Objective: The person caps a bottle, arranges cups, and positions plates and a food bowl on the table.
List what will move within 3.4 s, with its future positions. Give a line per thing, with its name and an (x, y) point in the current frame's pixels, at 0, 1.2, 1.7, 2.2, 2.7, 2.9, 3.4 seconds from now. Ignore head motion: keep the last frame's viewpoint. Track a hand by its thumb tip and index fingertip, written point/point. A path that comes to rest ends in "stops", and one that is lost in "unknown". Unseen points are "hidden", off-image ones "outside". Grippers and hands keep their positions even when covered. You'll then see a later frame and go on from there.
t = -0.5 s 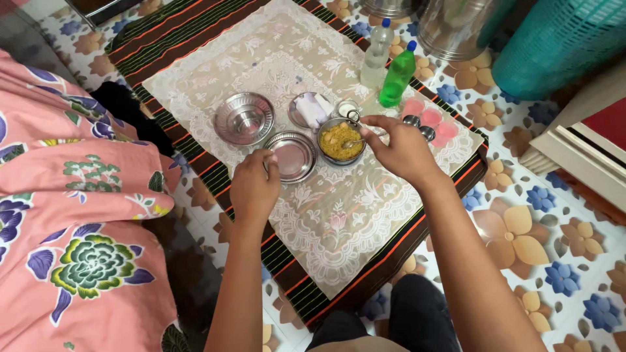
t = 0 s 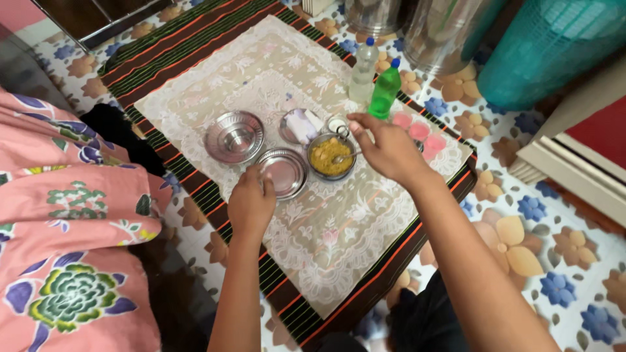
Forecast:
left hand: (268, 175)/(260, 166) (333, 137)/(322, 131) (239, 201)/(229, 181) (121, 285)/(126, 240) (131, 210)/(145, 183) (124, 219)/(141, 184) outside
right hand: (353, 128)/(351, 119) (478, 29)/(461, 20) outside unknown

